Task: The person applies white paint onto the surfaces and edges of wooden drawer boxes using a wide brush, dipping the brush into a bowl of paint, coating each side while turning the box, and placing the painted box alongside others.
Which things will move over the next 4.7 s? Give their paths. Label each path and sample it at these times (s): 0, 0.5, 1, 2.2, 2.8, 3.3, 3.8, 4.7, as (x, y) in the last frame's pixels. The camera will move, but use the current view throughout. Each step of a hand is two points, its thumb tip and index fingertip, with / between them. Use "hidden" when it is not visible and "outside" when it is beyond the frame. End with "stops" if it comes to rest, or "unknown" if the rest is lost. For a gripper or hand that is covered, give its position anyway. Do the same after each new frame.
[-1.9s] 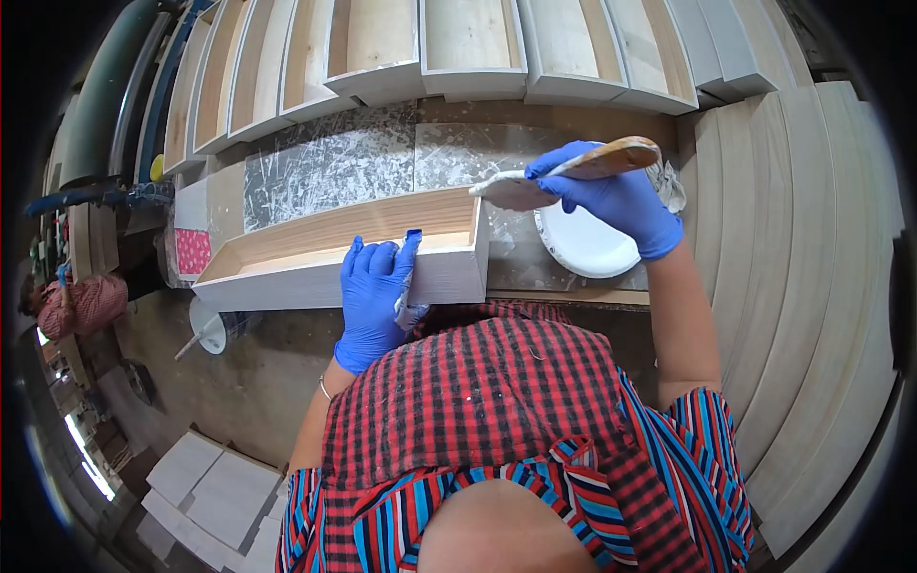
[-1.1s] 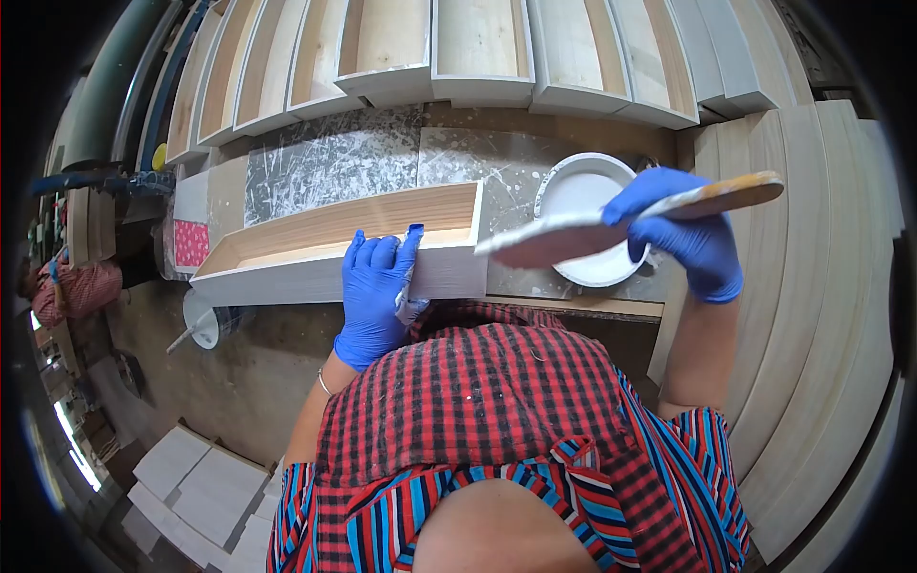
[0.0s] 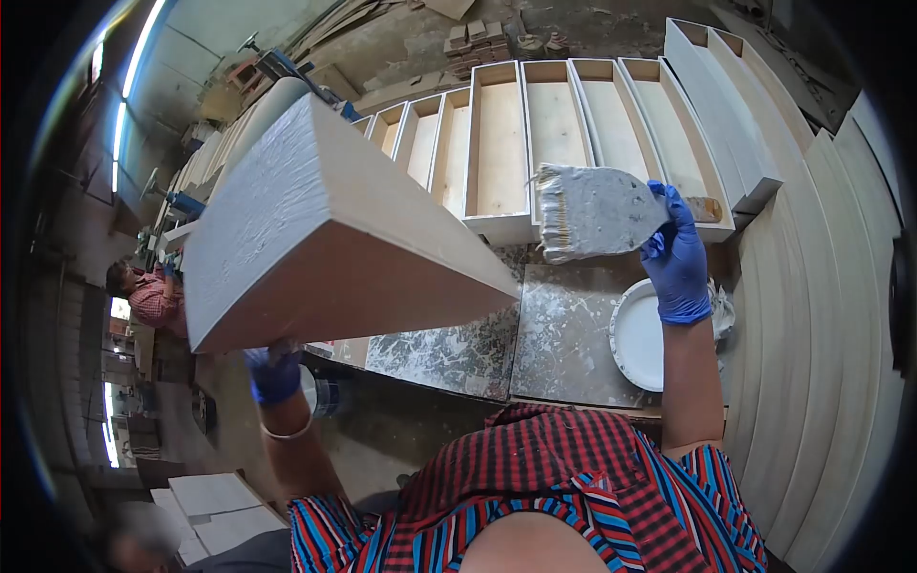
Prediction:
long wooden drawer box painted white outside: (344, 244) (368, 281) (356, 308) (316, 421) (295, 470) (290, 471) (258, 459) (335, 439)
wide paint brush with wooden handle: (619, 212) (540, 231) (515, 246) (436, 348) (247, 456) (220, 485) (255, 504) (540, 322)
left hand: (292, 319)/(279, 300) (268, 370)/(236, 282) (276, 407)/(214, 254) (264, 481)/(217, 419) (271, 499)/(221, 442) (267, 492)/(221, 441) stops
right hand: (672, 194)/(653, 182) (587, 192)/(564, 188) (570, 205)/(546, 205) (424, 326)/(422, 333) (235, 444)/(230, 437) (200, 484)/(207, 464) (244, 506)/(246, 486) (541, 299)/(536, 307)

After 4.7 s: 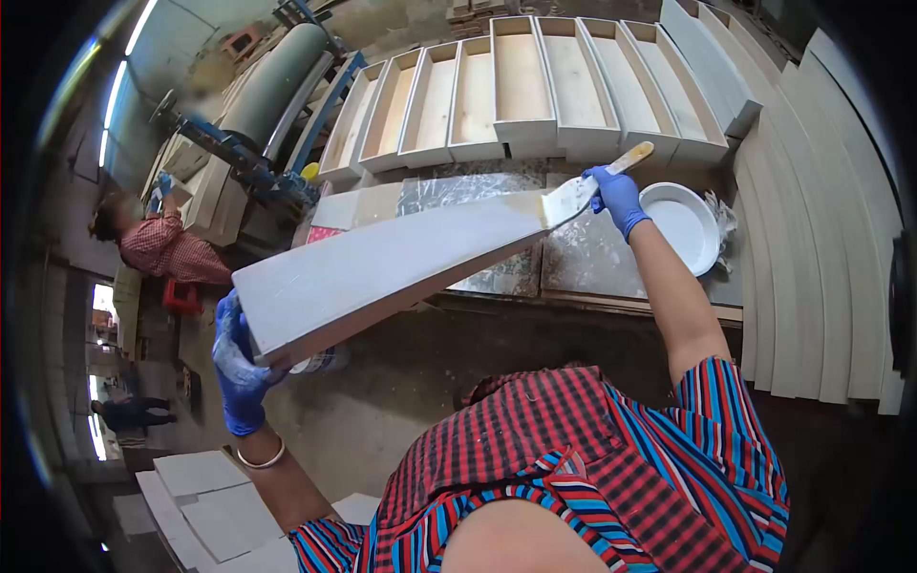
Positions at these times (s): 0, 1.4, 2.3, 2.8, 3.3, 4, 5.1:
long wooden drawer box painted white outside: (401, 269) (413, 275) (409, 278) (404, 284) (381, 294) (393, 287) (392, 295)
wide paint brush with wooden handle: (587, 189) (593, 167) (588, 175) (582, 199) (508, 168) (559, 163) (524, 173)
left hand: (296, 354)/(249, 291) (273, 381)/(240, 349) (270, 391)/(232, 360) (265, 397)/(235, 369) (275, 385)/(243, 355) (268, 390)/(240, 364) (263, 392)/(239, 374)
right hand: (589, 165)/(582, 177) (584, 149)/(584, 153) (580, 167)/(578, 168) (572, 193)/(566, 193) (487, 173)/(478, 172) (566, 141)/(558, 148) (527, 150)/(520, 160)

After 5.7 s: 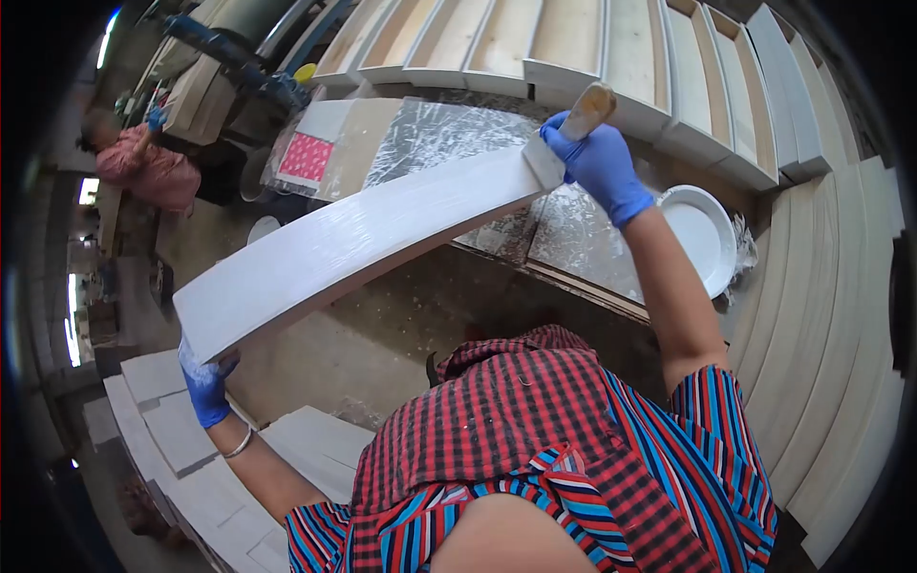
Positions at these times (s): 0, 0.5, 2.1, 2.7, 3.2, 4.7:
long wooden drawer box painted white outside: (365, 241) (339, 258) (360, 262) (355, 301) (343, 301) (383, 259)
wide paint brush with wooden handle: (563, 140) (353, 186) (341, 221) (238, 342) (374, 274) (166, 506)
left hand: (234, 351)/(210, 324) (242, 347)/(210, 304) (245, 372)/(201, 321) (240, 382)/(196, 346) (249, 387)/(200, 331) (234, 385)/(180, 338)
right hand: (544, 134)/(547, 135) (330, 189)/(331, 170) (304, 203)/(320, 190) (192, 297)/(217, 288) (361, 218)/(362, 223) unknown

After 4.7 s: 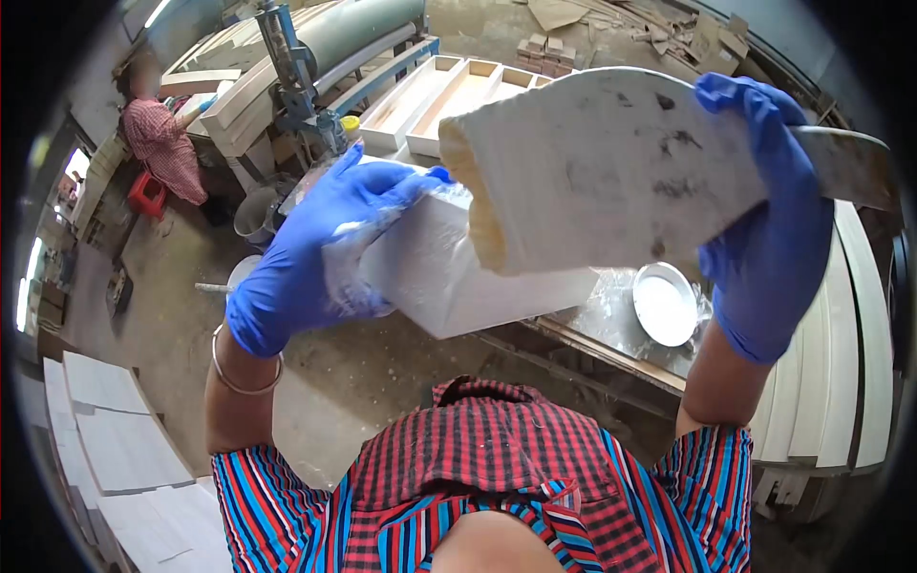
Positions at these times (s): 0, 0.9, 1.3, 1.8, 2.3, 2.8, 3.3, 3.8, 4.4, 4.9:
long wooden drawer box painted white outside: (458, 272) (516, 234) (452, 241) (427, 247) (425, 229) (459, 246) (463, 251) (455, 256) (456, 257) (470, 234)
wide paint brush with wooden handle: (652, 172) (752, 147) (743, 157) (646, 260) (631, 282) (633, 304) (625, 306) (633, 309) (632, 302) (646, 274)
left hand: (400, 285)/(435, 184) (475, 249)/(525, 141) (393, 249)/(441, 146) (327, 217)/(317, 168) (318, 173)/(313, 157) (301, 203)/(287, 186) (492, 290)/(510, 272) (495, 293)/(513, 271) (503, 305)/(518, 294) (505, 268)/(513, 237)
right hand: (762, 141)/(725, 107) (742, 29)/(721, 33) (767, 132)/(751, 124) (658, 241)/(650, 242) (647, 266)/(642, 268) (649, 292)/(646, 290) (642, 297)/(635, 296) (650, 302)/(644, 299) (654, 294)/(647, 287) (671, 269)/(661, 261)

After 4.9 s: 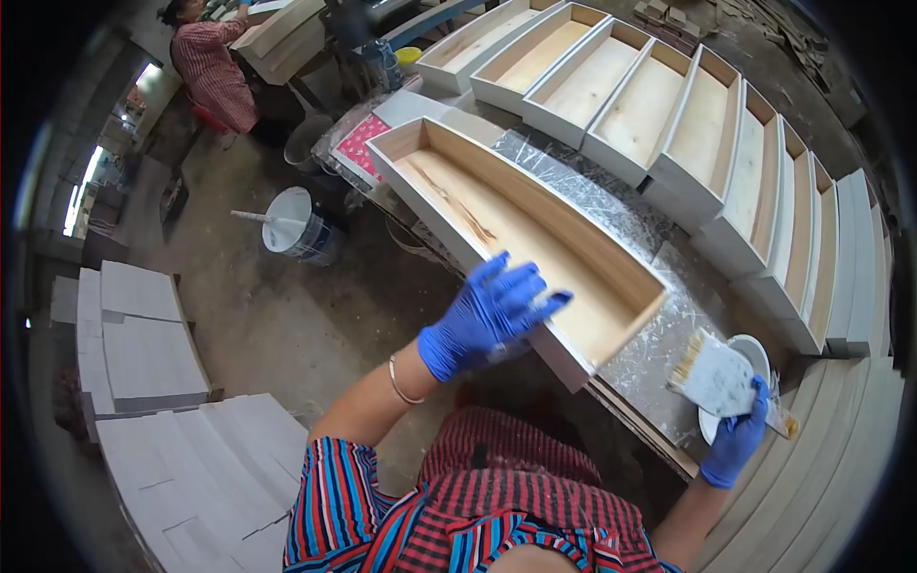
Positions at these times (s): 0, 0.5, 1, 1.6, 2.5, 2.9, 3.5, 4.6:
long wooden drawer box painted white outside: (516, 244) (519, 198) (530, 194) (541, 182) (532, 167) (513, 178) (509, 208) (502, 190)
wide paint brush with wooden handle: (728, 384) (757, 316) (799, 393) (693, 572) (817, 367) (862, 266) (806, 360) (809, 383)
left hand: (537, 335)/(560, 297) (519, 282)/(553, 179) (525, 270)/(549, 160) (510, 257)/(536, 130) (496, 245)/(505, 127) (478, 250)/(479, 138) (482, 305)/(498, 191) (472, 287)/(447, 191)
right hand: (760, 396)/(754, 376) (803, 306)/(788, 285) (782, 380)/(803, 342) (677, 538)/(689, 556) (849, 336)/(845, 332) (876, 241)/(867, 226) (807, 340)/(803, 332) (799, 371)/(798, 357)

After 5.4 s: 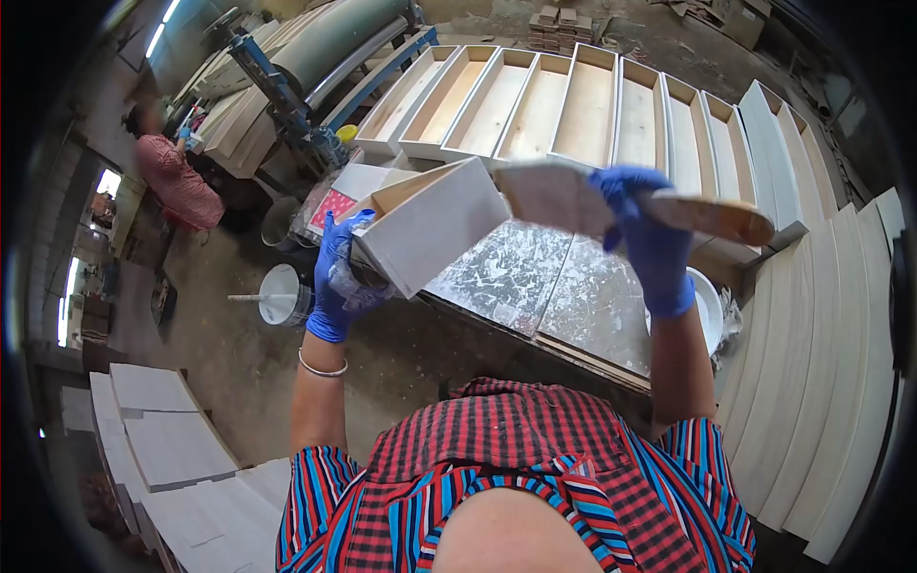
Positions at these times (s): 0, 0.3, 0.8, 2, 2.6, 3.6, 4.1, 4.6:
long wooden drawer box painted white outside: (427, 222) (431, 223) (441, 232) (471, 238) (462, 247) (468, 252) (470, 265) (472, 259)
wide paint brush with wooden handle: (609, 203) (584, 236) (534, 240) (658, 234) (614, 179) (641, 191) (639, 250) (624, 258)
left hand: (403, 274)/(371, 222) (405, 274)/(390, 214) (423, 266)/(419, 204) (470, 280)/(478, 216) (483, 299)/(483, 244) (483, 307)/(465, 263) (515, 330)/(526, 300) (535, 308)/(539, 275)
right hand: (599, 192)/(594, 190) (575, 223)/(567, 212) (491, 227)/(469, 217) (658, 214)/(651, 213) (599, 153)/(595, 162) (655, 177)/(644, 175) (632, 244)/(629, 238) (612, 253)/(610, 251)

